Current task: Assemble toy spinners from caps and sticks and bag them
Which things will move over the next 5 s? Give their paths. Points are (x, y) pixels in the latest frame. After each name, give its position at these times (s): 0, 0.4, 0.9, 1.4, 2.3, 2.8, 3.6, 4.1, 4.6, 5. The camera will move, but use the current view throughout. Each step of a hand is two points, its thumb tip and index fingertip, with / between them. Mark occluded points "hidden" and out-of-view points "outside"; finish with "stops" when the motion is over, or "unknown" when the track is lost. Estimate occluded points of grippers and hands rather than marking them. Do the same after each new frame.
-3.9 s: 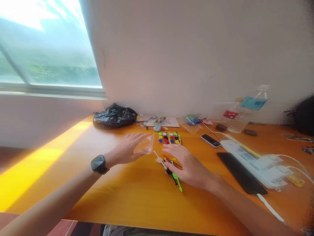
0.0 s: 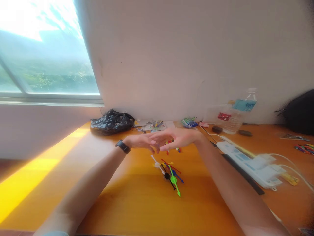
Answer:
clear plastic zip bag: (155, 140) (153, 136) (153, 134) (151, 139) (150, 144) (153, 129) (146, 134) (135, 139) (139, 143) (140, 148)
white toy spinner: (157, 165) (157, 165) (157, 165) (157, 165) (157, 165) (157, 165) (157, 165) (157, 166) (155, 129) (149, 141)
left hand: (156, 144)/(168, 139) (151, 137)/(163, 131) (148, 139)/(160, 137) (149, 136)/(158, 141) (162, 146)/(172, 149) (163, 137)/(163, 112) (144, 144)/(145, 125) (138, 144)/(136, 128) (141, 149)/(142, 132) (144, 153)/(147, 135)
right hand: (163, 153)/(151, 143) (159, 136)/(155, 136) (158, 135)/(152, 130) (158, 144)/(149, 142) (164, 168)/(143, 158) (156, 129)/(149, 130) (159, 122)/(154, 131) (151, 162)/(153, 161) (168, 120)/(167, 120) (154, 136)/(152, 137)

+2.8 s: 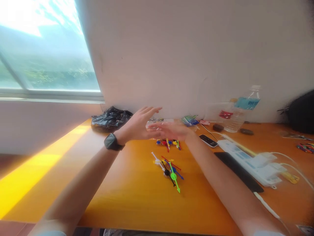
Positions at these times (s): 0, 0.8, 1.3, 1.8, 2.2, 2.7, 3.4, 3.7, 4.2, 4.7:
clear plastic zip bag: (154, 127) (146, 132) (135, 137) (139, 140) (140, 146) (143, 146) (140, 143) stops
white toy spinner: (158, 161) (158, 161) (157, 163) (156, 127) (149, 139) (144, 146) (136, 149) stops
yellow toy spinner: (166, 163) (166, 163) (166, 163) (166, 163) (166, 163) (166, 163) (166, 163) (166, 163) (157, 156) (156, 124)
left hand: (164, 135)/(164, 110) (144, 142)/(146, 123) (139, 142)/(137, 125) (142, 147)/(143, 129) (144, 151)/(147, 133) (146, 154)/(149, 138) (145, 153)/(145, 133) (145, 153)/(146, 135) (146, 154)/(146, 138) (148, 156)/(146, 139)
right hand: (156, 126)/(150, 128) (160, 120)/(155, 129) (151, 160)/(153, 159) (169, 118)/(168, 117) (155, 134)/(153, 135) (158, 150)/(152, 146) (157, 138)/(156, 138) (163, 158)/(163, 156) (156, 165)/(154, 164) (163, 123)/(162, 122)

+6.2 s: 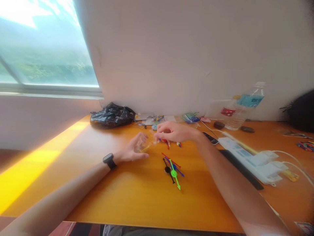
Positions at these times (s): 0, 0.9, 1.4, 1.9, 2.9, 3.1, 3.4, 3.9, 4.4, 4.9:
clear plastic zip bag: (144, 142) (143, 147) (143, 151) (139, 152) (141, 149) stops
white toy spinner: (137, 148) (138, 150) (140, 158) (135, 156) (132, 153) stops
yellow toy spinner: (149, 145) (149, 151) (149, 153) (140, 156) (136, 154) stops
red toy spinner: (171, 161) (171, 161) (171, 161) (171, 161) (171, 161) (171, 161) (168, 156) (166, 129) (164, 132) (154, 138)
left hand: (150, 154)/(148, 141) (150, 157)/(150, 147) (149, 158)/(151, 149) (142, 148)/(146, 148) (140, 139)/(139, 147) stops
right hand: (156, 137)/(159, 143) (160, 149)/(152, 150) (155, 150)/(158, 147) (154, 148)/(156, 146) (162, 144)/(161, 144) (164, 151)/(166, 151) (161, 153)/(164, 151) (163, 118)/(166, 124) (156, 127)/(153, 125) (156, 139)/(151, 140)

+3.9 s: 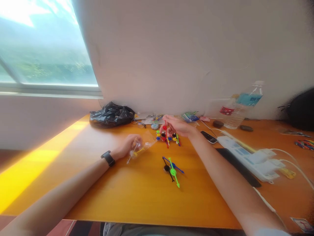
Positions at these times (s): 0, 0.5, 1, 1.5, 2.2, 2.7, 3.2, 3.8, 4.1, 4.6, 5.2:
red toy spinner: (165, 128) (163, 131) (153, 136) (144, 139) (140, 147) (138, 146) (137, 151) stops
green toy spinner: (173, 172) (173, 172) (173, 172) (173, 172) (173, 172) (173, 172) (173, 172) (173, 172) (170, 169) (159, 140) (154, 133)
right hand: (162, 117)/(165, 123) (156, 126)/(152, 124) (156, 138)/(151, 139) (148, 137)/(145, 145) (148, 141)/(144, 148) (145, 140)/(150, 147) (144, 145)/(144, 147) (170, 163)/(168, 158) (171, 161)/(170, 158) (169, 132)/(169, 130) (159, 126)/(160, 126)

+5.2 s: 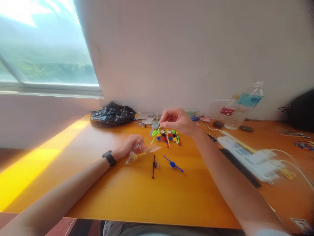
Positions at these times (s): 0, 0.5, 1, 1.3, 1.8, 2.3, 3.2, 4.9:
green toy spinner: (155, 133) (142, 143) (138, 145) stops
blue toy spinner: (173, 165) (173, 165) (173, 165) (173, 165) (172, 165) (167, 148) (154, 133) (141, 149)
right hand: (160, 126)/(161, 126) (154, 142)/(151, 145) (147, 145)/(148, 151) (153, 140)/(151, 143) (167, 163)/(164, 156) (167, 141)/(168, 140) (162, 126)/(162, 126) unknown

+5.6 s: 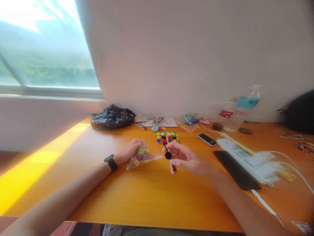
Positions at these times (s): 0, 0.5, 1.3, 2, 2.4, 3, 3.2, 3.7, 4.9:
clear plastic zip bag: (143, 157) (146, 158) (144, 160) (145, 159) (145, 159) (147, 160) (147, 160) (147, 160) (154, 164)
white toy spinner: (132, 161) (134, 162) (135, 164) (135, 163) (135, 163) (135, 164) (135, 163) (135, 164) (151, 172)
green toy spinner: (142, 150) (144, 151) (145, 153) (145, 153) (145, 153) (145, 153) (146, 153) (146, 153) (150, 158)
blue toy spinner: (146, 155) (148, 157) (146, 162) (145, 162) (145, 162) (146, 162) (145, 162) (145, 163) (156, 162)
black toy spinner: (168, 155) (165, 150) (155, 160) (159, 159) (155, 160) (158, 154) (152, 160) (151, 163) (157, 156)
left hand: (144, 145)/(143, 150) (149, 146)/(146, 151) (149, 146)/(147, 153) (150, 146)/(147, 153) (151, 147)/(147, 153) (151, 147)/(147, 153) (151, 147)/(148, 153) (151, 147)/(148, 154) (160, 168)/(161, 158)
right hand: (170, 163)/(165, 154) (172, 149)/(171, 143) (167, 162)/(161, 162) (168, 157)/(165, 159) (166, 156)/(164, 157) (168, 150)/(167, 151) (162, 156)/(160, 157) (162, 160)/(163, 161) (167, 153)/(164, 143)

